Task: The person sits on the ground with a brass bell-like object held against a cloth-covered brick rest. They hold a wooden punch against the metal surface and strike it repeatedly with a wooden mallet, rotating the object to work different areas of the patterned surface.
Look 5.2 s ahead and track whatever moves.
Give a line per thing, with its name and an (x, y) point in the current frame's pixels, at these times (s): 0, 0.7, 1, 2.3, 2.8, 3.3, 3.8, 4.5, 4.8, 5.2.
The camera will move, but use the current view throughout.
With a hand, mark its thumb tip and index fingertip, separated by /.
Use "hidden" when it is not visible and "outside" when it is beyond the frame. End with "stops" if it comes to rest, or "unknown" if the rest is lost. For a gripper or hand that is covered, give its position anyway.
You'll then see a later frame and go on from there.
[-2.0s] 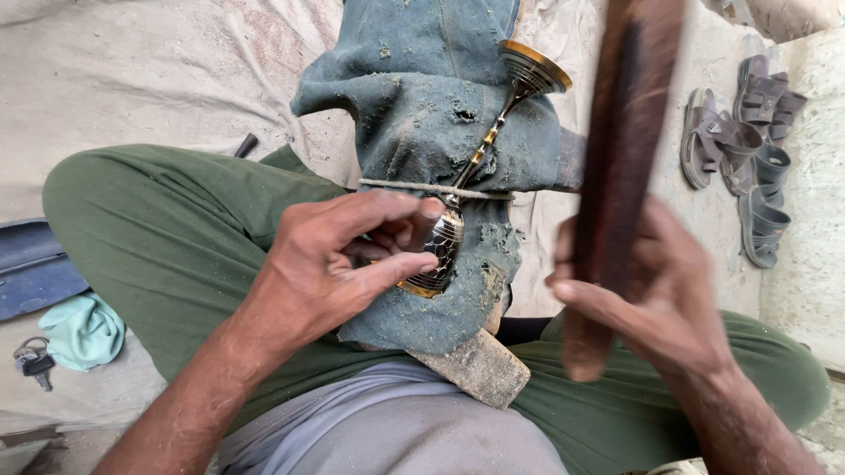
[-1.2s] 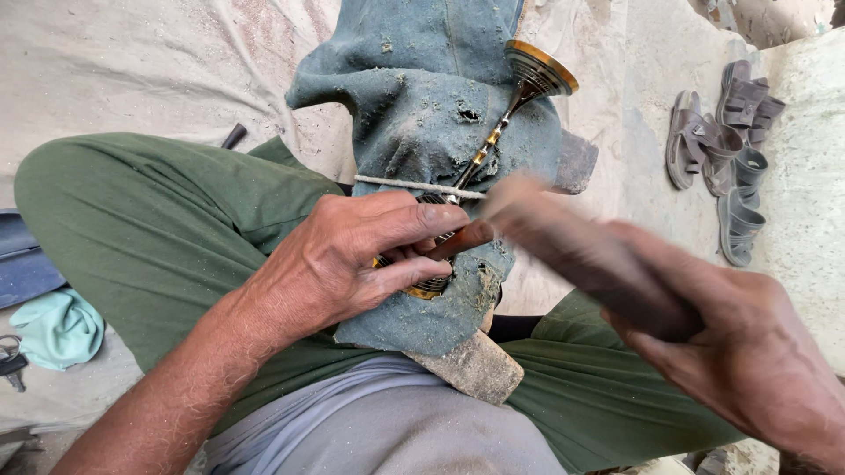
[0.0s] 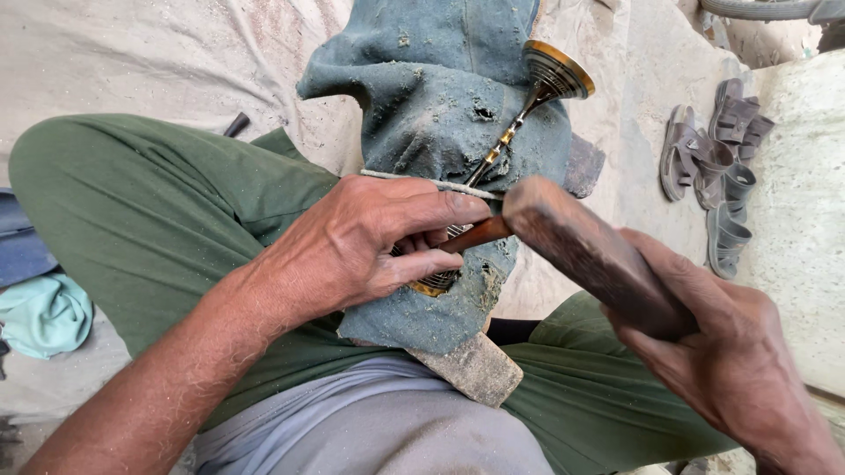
dark wooden mallet stick: (601, 261) (726, 210) (781, 281) (619, 239) (600, 243) (654, 198) (698, 195) (626, 226) (666, 219) (694, 218)
right hand: (615, 327)/(626, 253) (627, 297)/(665, 240) (671, 278)/(687, 257) (618, 303)/(659, 217) (620, 285)/(631, 215) (616, 273)/(669, 191) (619, 289)/(645, 220) (637, 281)/(667, 210) (639, 298)/(663, 236) (647, 293)/(677, 249)

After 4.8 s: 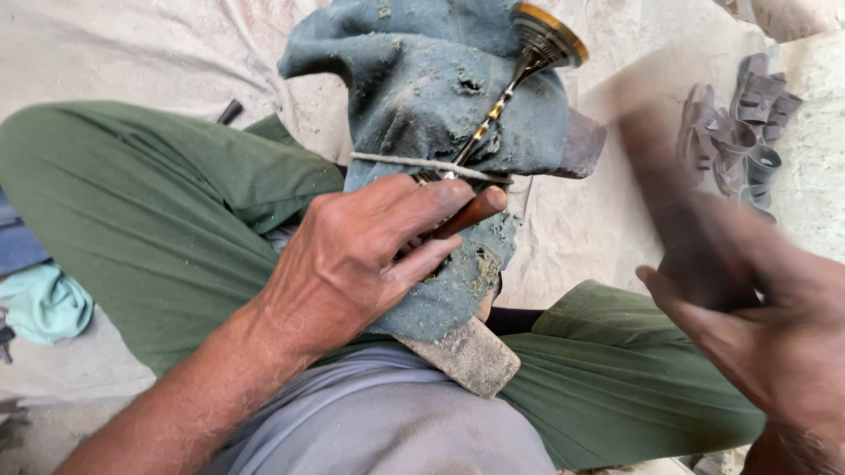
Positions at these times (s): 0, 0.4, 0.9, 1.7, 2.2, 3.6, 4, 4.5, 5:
dark wooden mallet stick: (676, 198) (706, 195) (673, 193) (623, 235) (616, 244) (673, 230) (711, 246) (667, 462) (718, 470)
small brown punch: (466, 215) (465, 217) (441, 191) (455, 212) (457, 219) (476, 221) (472, 252) (255, 165) (291, 172)
left hand: (452, 249)/(468, 192) (449, 254)/(465, 195) (450, 232)/(450, 168) (444, 248)/(453, 182) (451, 245)/(465, 184) (461, 249)/(477, 194) (463, 260)/(485, 232) (283, 182)/(256, 148) (309, 190)/(290, 152)
right hand: (647, 283)/(673, 217) (653, 278)/(687, 229) (663, 278)/(703, 216) (658, 283)/(657, 209) (652, 297)/(668, 223) (631, 296)/(661, 223) (621, 309)/(675, 277) (573, 409)/(611, 403) (559, 376)/(599, 371)

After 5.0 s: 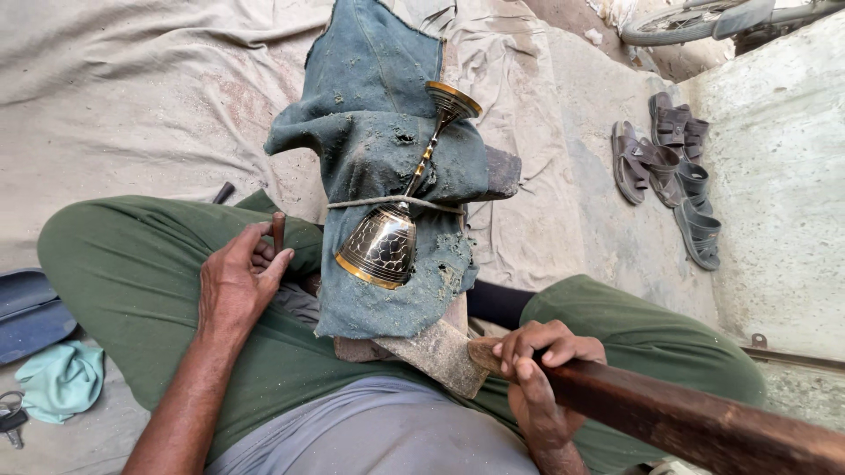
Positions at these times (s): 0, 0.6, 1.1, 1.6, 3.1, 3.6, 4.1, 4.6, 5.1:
dark wooden mallet stick: (660, 412) (600, 403) (478, 361) (566, 277) (485, 145) (503, 214) (571, 192) (510, 178) (466, 188)
small brown punch: (279, 235) (214, 287) (315, 244) (389, 214) (406, 212) (412, 218) (407, 218) (404, 211) (408, 216)
left hand: (295, 248)/(277, 219) (229, 297)/(204, 276) (334, 270)/(319, 235) (397, 241)/(389, 189) (406, 240)/(399, 183) (413, 245)/(416, 187) (410, 248)/(418, 195) (407, 246)/(405, 190) (410, 247)/(408, 189)
right hand: (524, 364)/(555, 353) (535, 349)/(566, 339) (494, 352)/(507, 323) (510, 341)/(530, 298) (527, 207)/(532, 174) (566, 251)/(560, 212) (568, 254)/(577, 222) (581, 231)/(574, 186) (546, 219)/(538, 191)

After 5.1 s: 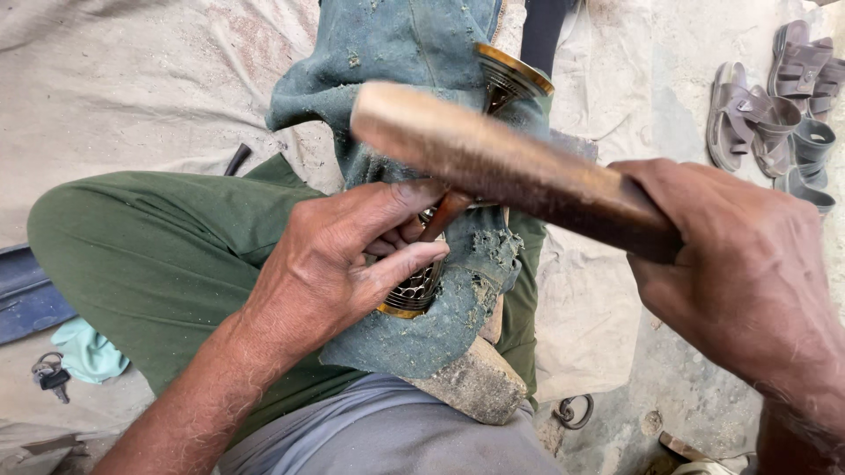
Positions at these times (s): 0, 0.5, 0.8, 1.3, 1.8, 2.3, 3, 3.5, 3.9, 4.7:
dark wooden mallet stick: (522, 172) (563, 191) (600, 175) (676, 135) (601, 178) (587, 154) (765, 90) (618, 101) (554, 143) (691, 95)
small brown punch: (441, 219) (442, 223) (446, 215) (447, 215) (443, 209) (444, 204) (441, 201) (442, 205) stops
right hand: (627, 221)/(621, 184) (655, 255)/(653, 203) (670, 256)/(679, 206) (664, 253)/(675, 202) (669, 239)/(682, 201) (670, 232)/(674, 171) (657, 201)/(684, 163) (640, 208)/(660, 164) (638, 218)/(647, 176) (652, 238)/(663, 201)

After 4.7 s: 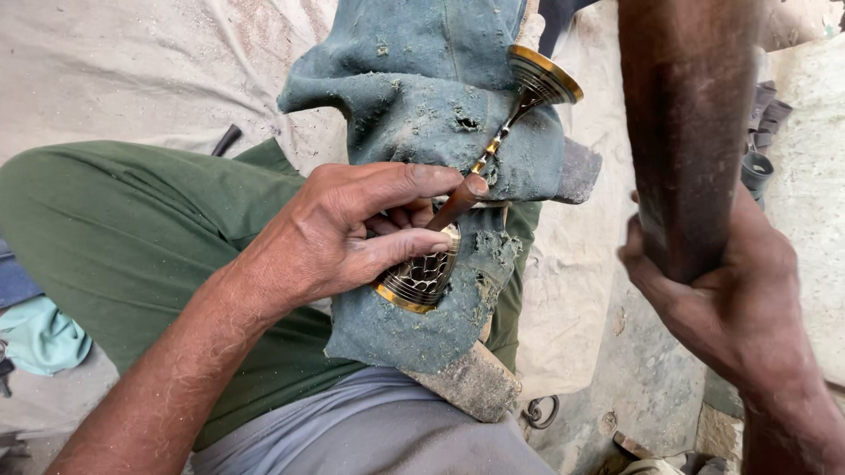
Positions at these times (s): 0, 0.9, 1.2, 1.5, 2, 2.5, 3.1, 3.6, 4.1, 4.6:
dark wooden mallet stick: (687, 119) (625, 111) (590, 122) (621, 109) (568, 150) (699, 103) (611, 122) (629, 97) (756, 209) (570, 322)
small brown punch: (454, 206) (462, 185) (465, 186) (463, 181) (464, 183) (460, 177) (429, 177) (433, 187) (216, 160) (305, 210)
left hand: (445, 251)/(468, 187) (456, 232)/(471, 157) (454, 235)/(469, 167) (453, 233)/(471, 160) (454, 233)/(466, 166) (449, 231)/(464, 154) (435, 224)/(428, 154) (435, 237)/(434, 166) (251, 179)/(213, 141) (333, 239)/(307, 191)
right hand: (641, 248)/(654, 214) (652, 221)/(663, 192) (648, 224)/(654, 187) (645, 224)/(657, 195) (639, 223)/(648, 187) (643, 204)/(672, 163) (667, 209)/(685, 163) (664, 171)/(673, 111) (618, 264)/(639, 252) (497, 325)/(517, 320)

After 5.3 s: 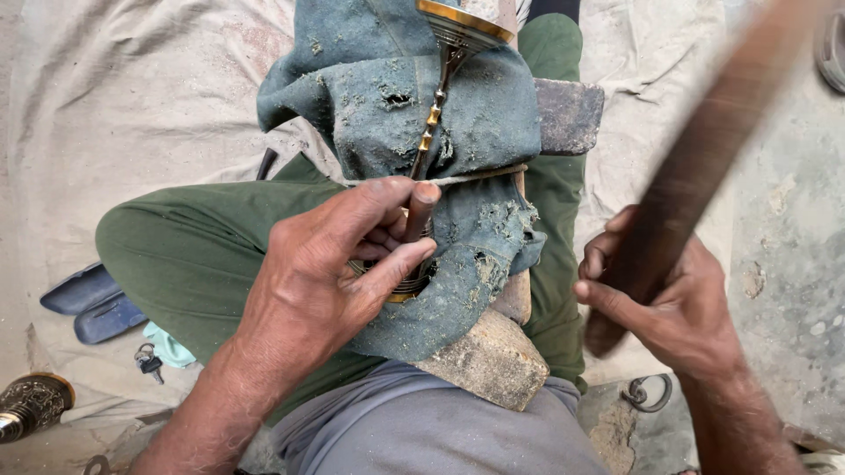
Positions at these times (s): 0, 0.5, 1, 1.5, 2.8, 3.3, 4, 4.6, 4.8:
dark wooden mallet stick: (693, 165) (590, 208) (618, 157) (548, 195) (814, 175) (595, 204) (707, 118) (800, 149) (640, 135)
small brown punch: (417, 220) (429, 224) (438, 223) (438, 223) (440, 209) (444, 226) (434, 208) (439, 211) (440, 213)
left hand: (429, 256)/(433, 189) (432, 249)/(432, 191) (432, 250)/(431, 187) (434, 250)/(435, 181) (437, 243)/(427, 172) (439, 250)/(447, 201) (438, 248)/(441, 184) (436, 242)/(428, 188) (435, 252)/(436, 192)
right hand: (588, 284)/(611, 237) (622, 283)/(649, 174) (614, 275)/(633, 165) (602, 265)/(606, 162) (662, 226)/(733, 130) (648, 269)/(659, 194) (646, 239)/(664, 199) (666, 213)/(704, 145) (661, 215)/(670, 154)

